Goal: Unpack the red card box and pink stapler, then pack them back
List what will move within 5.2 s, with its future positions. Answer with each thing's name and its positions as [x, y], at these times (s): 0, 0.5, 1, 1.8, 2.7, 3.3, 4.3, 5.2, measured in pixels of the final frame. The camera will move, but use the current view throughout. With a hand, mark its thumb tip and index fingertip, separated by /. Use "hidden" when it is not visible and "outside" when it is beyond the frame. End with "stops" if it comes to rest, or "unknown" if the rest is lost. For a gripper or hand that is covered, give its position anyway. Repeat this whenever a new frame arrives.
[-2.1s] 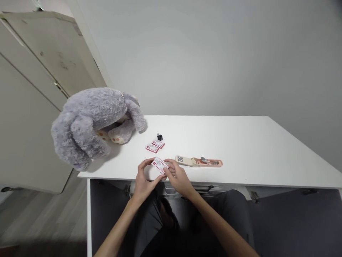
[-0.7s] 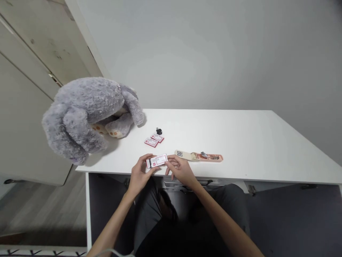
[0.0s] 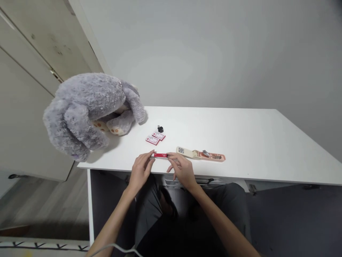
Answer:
red and white staple box: [160, 155] [161, 153] [158, 151] [156, 150] [157, 149] [156, 149] [155, 151] [146, 149]
left hand: [154, 160]/[155, 151] [154, 157]/[155, 150] [154, 157]/[153, 150] [154, 157]/[153, 152] [153, 156]/[153, 150] [154, 156]/[151, 150] [150, 155]/[148, 157] [139, 150]/[139, 152]
right hand: [170, 160]/[167, 161] [171, 157]/[168, 157] [163, 150]/[157, 150] [161, 148]/[158, 148] [164, 147]/[160, 146] [162, 150]/[156, 149] [162, 147]/[164, 142] [164, 159]/[163, 156]

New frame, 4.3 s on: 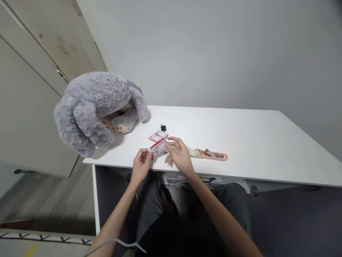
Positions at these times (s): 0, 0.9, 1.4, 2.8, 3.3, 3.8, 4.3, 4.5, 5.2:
red and white staple box: [158, 148] [149, 146] [153, 148] stops
strip of metal staples: hidden [165, 153] [164, 155] [172, 153] [215, 146] [206, 149] [205, 149] [204, 149] hidden
left hand: [154, 152]/[151, 153] [142, 147]/[143, 149] [145, 144]/[143, 146] [171, 151]/[170, 154] [183, 165]/[186, 150] stops
right hand: [166, 144]/[167, 139] [167, 156]/[165, 154] [167, 156]/[167, 155] [175, 155]/[172, 153] [217, 148]/[214, 146] [211, 151]/[209, 149] [209, 151]/[206, 149] [208, 151]/[205, 149] [219, 156]/[221, 149]

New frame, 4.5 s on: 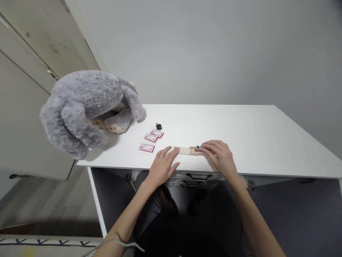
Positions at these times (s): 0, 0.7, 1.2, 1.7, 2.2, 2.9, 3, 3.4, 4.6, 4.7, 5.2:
red and white staple box: [147, 147] [147, 147] [147, 147] [147, 147] [147, 147] [147, 147] [147, 147] [150, 147] [203, 147] [204, 147] [207, 150]
pink stapler: [193, 151] [199, 150] [194, 148] [183, 146] [182, 148] [199, 143] stops
left hand: [178, 163]/[181, 150] [178, 163]/[180, 150] [178, 163]/[180, 150] [177, 164]/[179, 150] [177, 163]/[178, 148] [163, 156]/[166, 149] [160, 155]/[161, 148] [155, 150]/[144, 141] [193, 156]/[192, 140] [193, 156]/[192, 140] [177, 145]/[174, 134]
right hand: [203, 149]/[200, 147] [214, 153]/[216, 147] [201, 146]/[202, 140] [184, 147]/[181, 140] [182, 150]/[179, 141] [198, 150]/[205, 136] [198, 150]/[205, 137] [221, 144]/[218, 141] [209, 150]/[205, 150] stops

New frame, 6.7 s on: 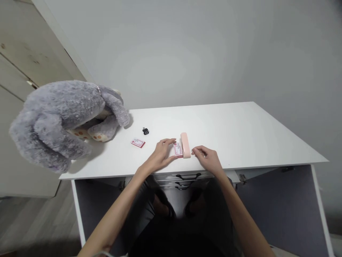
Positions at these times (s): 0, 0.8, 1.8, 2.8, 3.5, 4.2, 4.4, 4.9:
red and white staple box: [138, 143] [138, 142] [178, 148] stops
black binder clip: [145, 131] [145, 131] [145, 131] [157, 135] [177, 138] stops
left hand: [178, 157]/[177, 140] [143, 145]/[131, 135] [182, 157]/[177, 137] [158, 138]/[160, 132] [174, 140]/[180, 135] [140, 140]/[139, 134] [137, 140]/[137, 134] [137, 141]/[138, 134]
right hand: [195, 150]/[193, 153] [195, 150]/[193, 153] [195, 149]/[193, 153] [195, 149]/[193, 152] [195, 149]/[193, 153] [199, 149]/[196, 148] [165, 165]/[158, 159] [146, 151]/[151, 141]

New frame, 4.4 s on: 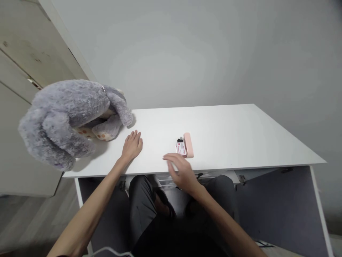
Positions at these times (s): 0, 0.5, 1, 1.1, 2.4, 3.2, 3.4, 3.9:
red and white staple box: hidden hidden hidden hidden [225, 146] [247, 144] stops
red and white staple box: hidden hidden hidden hidden [227, 144] [250, 142] stops
red and white staple box: [181, 148] [181, 148] [183, 149] [186, 149] [231, 143] [254, 141] stops
pink stapler: [189, 145] [189, 145] [190, 145] [193, 144] [237, 138] [260, 136] stops
black binder clip: [180, 140] [180, 140] [180, 140] [182, 140] [221, 135] [243, 134] stops
left hand: [140, 139]/[140, 133] [140, 140]/[140, 134] [140, 140]/[141, 134] [140, 140]/[141, 134] [140, 140]/[141, 134] [140, 140]/[140, 134] [143, 140]/[141, 134] [158, 145]/[157, 137]
right hand: [170, 163]/[163, 157] [150, 150]/[154, 140] [157, 146]/[164, 136] [159, 145]/[166, 135] [203, 137]/[206, 130] [221, 136]/[224, 130] [213, 137]/[217, 130] [199, 140]/[203, 132]

